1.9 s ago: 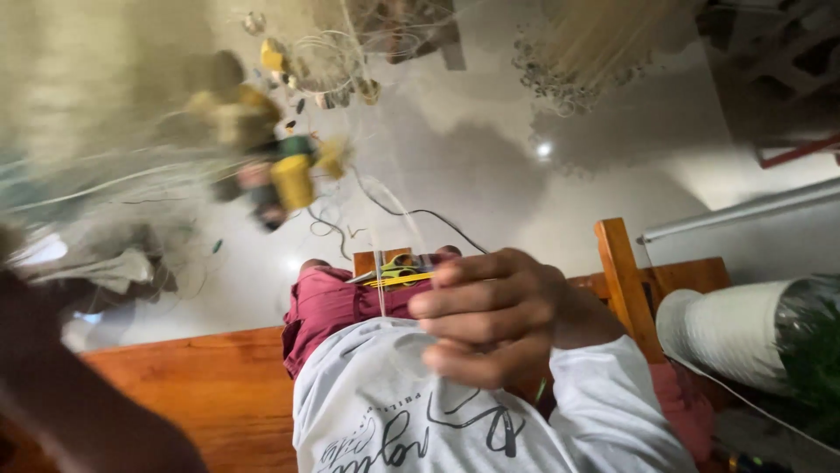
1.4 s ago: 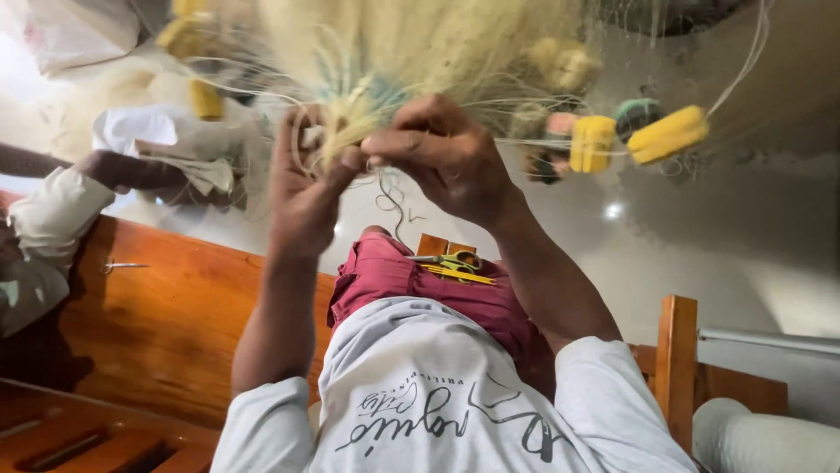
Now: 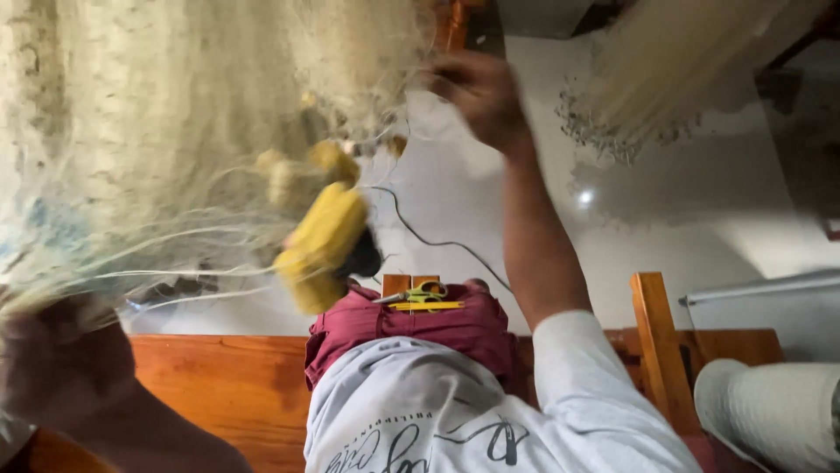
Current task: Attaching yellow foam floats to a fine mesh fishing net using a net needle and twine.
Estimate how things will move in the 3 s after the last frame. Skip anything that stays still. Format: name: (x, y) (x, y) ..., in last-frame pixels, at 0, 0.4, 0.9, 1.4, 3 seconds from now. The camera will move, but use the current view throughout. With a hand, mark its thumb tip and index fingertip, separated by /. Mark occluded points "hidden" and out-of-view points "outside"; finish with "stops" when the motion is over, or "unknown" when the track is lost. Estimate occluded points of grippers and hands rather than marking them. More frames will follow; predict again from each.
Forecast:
fine mesh fishing net with floats: (177, 145) (181, 139) (209, 123) (213, 110) (150, 123)
left hand: (18, 317)/(21, 277) (37, 303)/(32, 299) (91, 266)/(85, 257) (198, 183)/(157, 169) unknown
right hand: (427, 86)/(425, 70) (754, 152)/(766, 145) (577, 311)/(575, 310) (621, 374)/(628, 376) (430, 97)/(429, 40)

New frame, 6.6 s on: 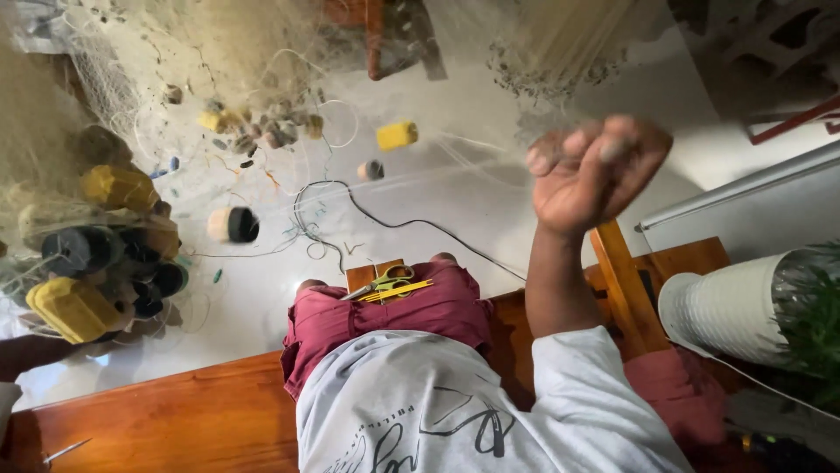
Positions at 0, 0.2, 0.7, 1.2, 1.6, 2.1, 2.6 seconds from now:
fine mesh fishing net with floats: (98, 151) (113, 141) (88, 153) (77, 177) (107, 178) (191, 145) (218, 154)
right hand: (603, 142)/(617, 135) (610, 107)/(622, 95) (514, 217)/(513, 220) (574, 300)/(594, 290) (609, 206)/(642, 184) (571, 162)/(575, 162) (445, 243)/(443, 246)

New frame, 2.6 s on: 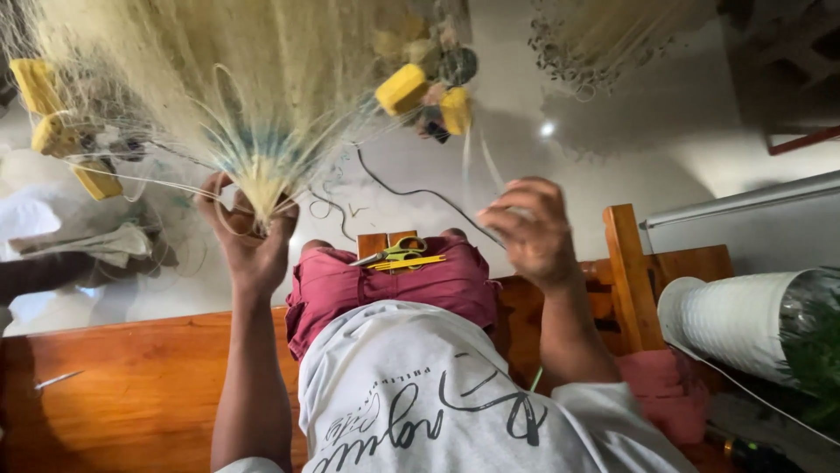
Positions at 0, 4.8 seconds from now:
fine mesh fishing net with floats: (256, 85) (179, 50)
left hand: (294, 208)/(233, 175) (98, 217)/(45, 194)
right hand: (482, 214)/(480, 216) outside

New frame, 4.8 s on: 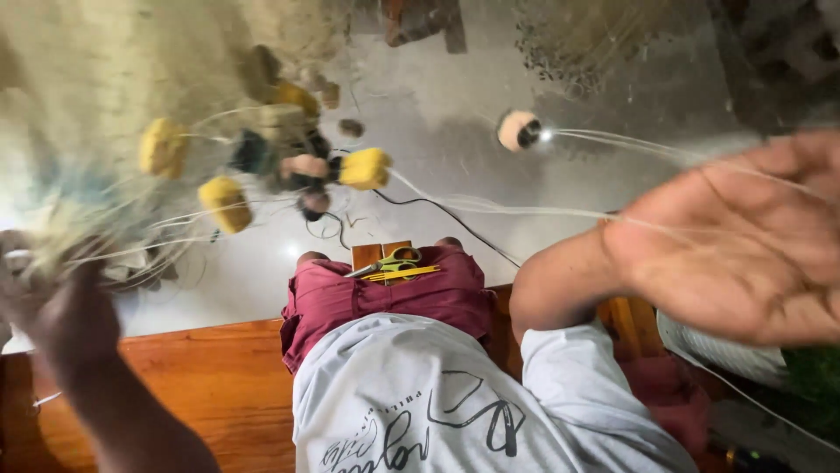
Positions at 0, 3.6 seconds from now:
fine mesh fishing net with floats: (151, 118) (99, 109)
right hand: outside (473, 270)/(468, 286)

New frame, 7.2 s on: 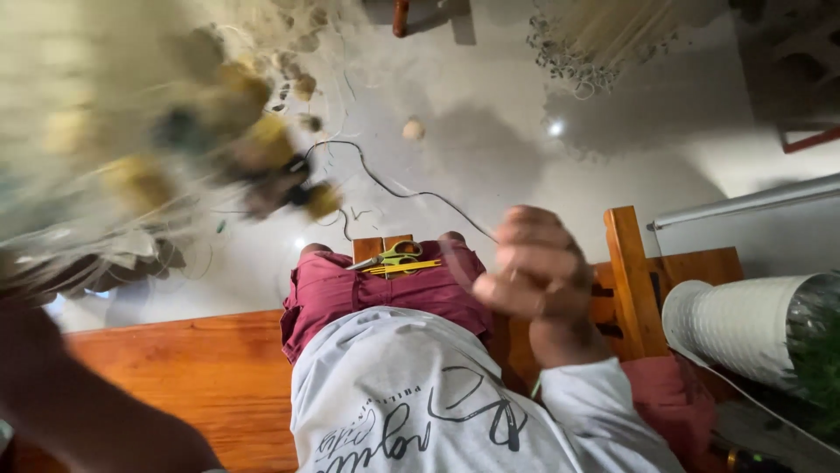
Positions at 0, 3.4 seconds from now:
fine mesh fishing net with floats: (125, 125) (140, 114)
right hand: (480, 278)/(472, 291) (761, 354)/(781, 321)

